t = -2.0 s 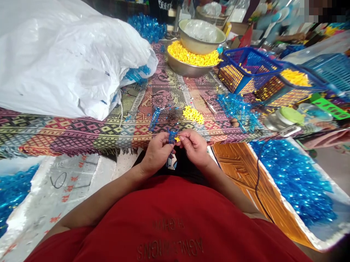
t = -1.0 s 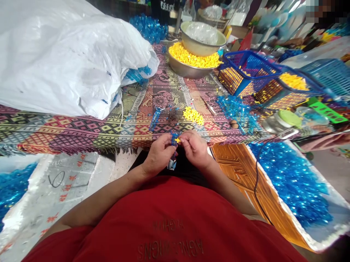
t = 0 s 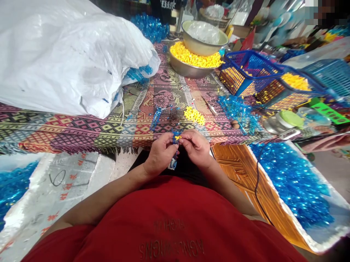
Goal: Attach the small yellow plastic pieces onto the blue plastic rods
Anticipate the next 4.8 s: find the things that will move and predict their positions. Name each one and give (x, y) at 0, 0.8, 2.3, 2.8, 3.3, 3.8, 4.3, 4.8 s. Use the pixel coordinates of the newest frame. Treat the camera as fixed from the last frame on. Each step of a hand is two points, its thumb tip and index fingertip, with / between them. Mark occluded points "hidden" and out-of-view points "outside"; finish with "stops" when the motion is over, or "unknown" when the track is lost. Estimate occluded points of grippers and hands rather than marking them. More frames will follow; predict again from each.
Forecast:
translucent blue plastic rod: (176, 140) (174, 137) (165, 132) (166, 145) (159, 146) (157, 146) (154, 147) (160, 140)
small yellow plastic piece: (177, 138) (176, 137) hidden (169, 133) (163, 134) (161, 133) (157, 134) (163, 129)
translucent blue plastic rod half: hidden hidden hidden hidden hidden (227, 97) (179, 132) (179, 134)
left hand: (179, 145)/(179, 139) (177, 140)/(177, 140) (167, 136)/(169, 135) (170, 137)/(169, 136) (164, 137)/(162, 136) (162, 137)/(160, 135) (158, 138)/(157, 136) (164, 137)/(164, 129)
right hand: (182, 139)/(180, 141) (182, 138)/(177, 135) (168, 136)/(166, 136) (197, 120)/(194, 120) (215, 108)/(217, 108) (228, 109)/(227, 105) (189, 136)/(186, 131) (180, 128)/(179, 123)

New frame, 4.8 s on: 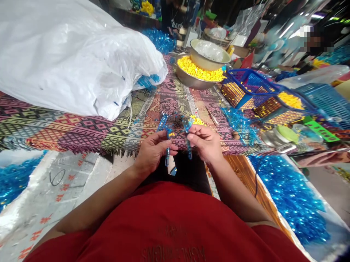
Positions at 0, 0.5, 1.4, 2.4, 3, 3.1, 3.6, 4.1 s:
translucent blue plastic rod: (168, 146) (174, 147) (171, 153) (179, 147) (161, 148) (162, 148) (169, 147) (178, 149)
small yellow plastic piece: (172, 135) (178, 137) (174, 142) (179, 147) (163, 135) (164, 136) (173, 135) (182, 139)
translucent blue plastic rod half: (189, 141) (189, 148) (188, 139) (188, 139) (188, 139) (188, 139) (186, 142) (186, 151)
left hand: (173, 142)/(172, 135) (181, 144)/(180, 138) (178, 144)/(178, 149) (179, 148)/(179, 154) (167, 139)/(167, 142) (168, 141)/(167, 141) (175, 147)/(175, 137) (184, 150)/(187, 138)
right hand: (187, 135)/(187, 130) (192, 138)/(191, 134) (219, 131)/(220, 133) (187, 148)/(187, 152) (218, 131)/(218, 134) (208, 132)/(207, 134) (181, 137)/(180, 133) (186, 144)/(185, 139)

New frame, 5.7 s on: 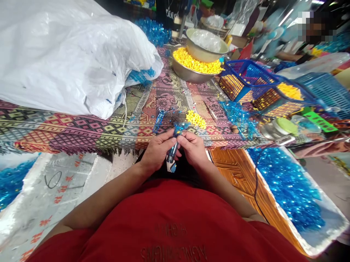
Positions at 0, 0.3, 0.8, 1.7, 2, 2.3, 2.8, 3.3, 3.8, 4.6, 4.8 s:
translucent blue plastic rod: (176, 145) (177, 141) (178, 138) (179, 136) (178, 132) (170, 135) (169, 136) (160, 136) (168, 137) (172, 140) (172, 139)
small yellow plastic piece: (180, 134) (181, 132) (183, 130) (184, 127) (183, 123) (171, 132) (170, 134) (156, 124) (168, 136) (176, 136) (176, 136)
translucent blue plastic rod half: (177, 145) (177, 141) (178, 139) (179, 136) (179, 132) (170, 134) (169, 135) (159, 136) (169, 136) (173, 139) (173, 139)
left hand: (179, 140)/(178, 129) (178, 144)/(176, 137) (179, 146)/(180, 135) (179, 148)/(179, 151) (175, 144)/(175, 152) (175, 136)/(174, 137) (180, 139)/(176, 135) (168, 127)/(165, 127) (174, 140)/(173, 137) (175, 145)/(180, 141) (175, 144)/(179, 137)
right hand: (179, 136)/(180, 143) (181, 134)/(182, 137) (179, 136)/(182, 137) (178, 133)/(181, 139) (175, 136)/(175, 141) (167, 147)/(169, 150) (164, 154)/(165, 163) (165, 154)/(167, 147) (172, 139)/(178, 124) stops

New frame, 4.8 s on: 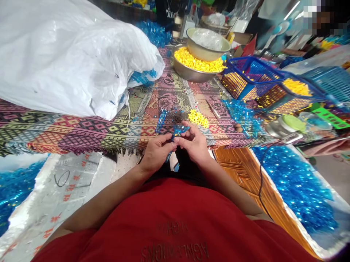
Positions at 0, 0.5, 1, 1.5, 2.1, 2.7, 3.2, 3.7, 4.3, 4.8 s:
translucent blue plastic rod: (175, 138) (175, 142) (172, 140) (172, 141) (175, 139) (173, 131) (163, 130) (165, 128) (186, 147) (178, 140)
small yellow plastic piece: (178, 135) (178, 132) (174, 130) (175, 128) (179, 126) (175, 123) (160, 120) (164, 119) hidden hidden
translucent blue plastic rod half: (176, 138) (176, 141) (173, 139) (173, 141) (176, 139) (174, 131) (163, 130) (165, 127) (187, 147) (179, 140)
left hand: (178, 143)/(182, 136) (176, 148)/(175, 134) (175, 148)/(173, 133) (174, 147)/(175, 134) (173, 149)/(177, 153) (173, 147)/(173, 155) (168, 128)/(168, 129) (175, 129)/(169, 127) (183, 154)/(183, 152) (169, 148)/(173, 141)
right hand: (175, 139)/(181, 122) (174, 139)/(181, 120) (171, 144)/(174, 131) (172, 142)/(175, 131) (175, 137)/(177, 133) (171, 140)/(172, 138) (165, 148)/(166, 154) (165, 149)/(160, 159) (170, 154)/(173, 138) (183, 138)/(182, 130)

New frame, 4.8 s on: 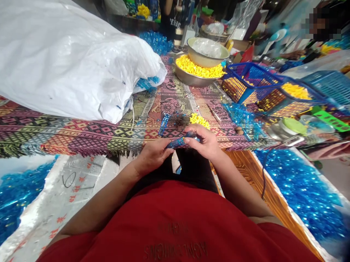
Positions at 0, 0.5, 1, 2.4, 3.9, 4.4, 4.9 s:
translucent blue plastic rod: (180, 142) (178, 136) (186, 143) (180, 145) (192, 135) (170, 137) (173, 148)
translucent blue plastic rod half: (181, 142) (179, 136) (187, 144) (181, 145) (194, 135) (171, 136) (174, 147)
left hand: (172, 149)/(175, 144) (178, 139)/(178, 138) (184, 148)/(182, 147) (175, 151)/(172, 148) (190, 147)/(190, 148) (177, 141)/(175, 143) (179, 144)/(178, 150)
right hand: (185, 140)/(184, 133) (184, 143)/(179, 135) (184, 148)/(180, 141) (186, 150)/(180, 139) (188, 138)/(184, 131) (205, 127)/(203, 122) (205, 132)/(203, 132)

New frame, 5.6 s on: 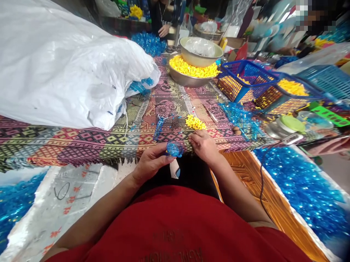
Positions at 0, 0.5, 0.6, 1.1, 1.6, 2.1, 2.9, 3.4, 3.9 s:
translucent blue plastic rod: (171, 151) (166, 157) (165, 161) (176, 150) (172, 151) (175, 151) (175, 157) (171, 151) (172, 150)
translucent blue plastic rod half: (172, 151) (166, 156) (166, 161) (177, 149) (173, 151) (176, 151) (176, 157) (171, 151) (172, 150)
left hand: (175, 158)/(177, 156) (172, 152)/(174, 155) (172, 151)/(175, 152) (175, 156)/(175, 150) (174, 155)/(173, 158) (171, 154)/(173, 147) (174, 161)/(170, 161) (163, 153)/(161, 151) (169, 152)/(168, 150)
right hand: (190, 139)/(188, 139) (190, 139)/(187, 139) (188, 145)/(184, 138) (180, 155)/(174, 145) (176, 154)/(170, 148) (180, 156)/(174, 140) (178, 160)/(174, 152) (183, 155)/(180, 145) (177, 155)/(171, 148)

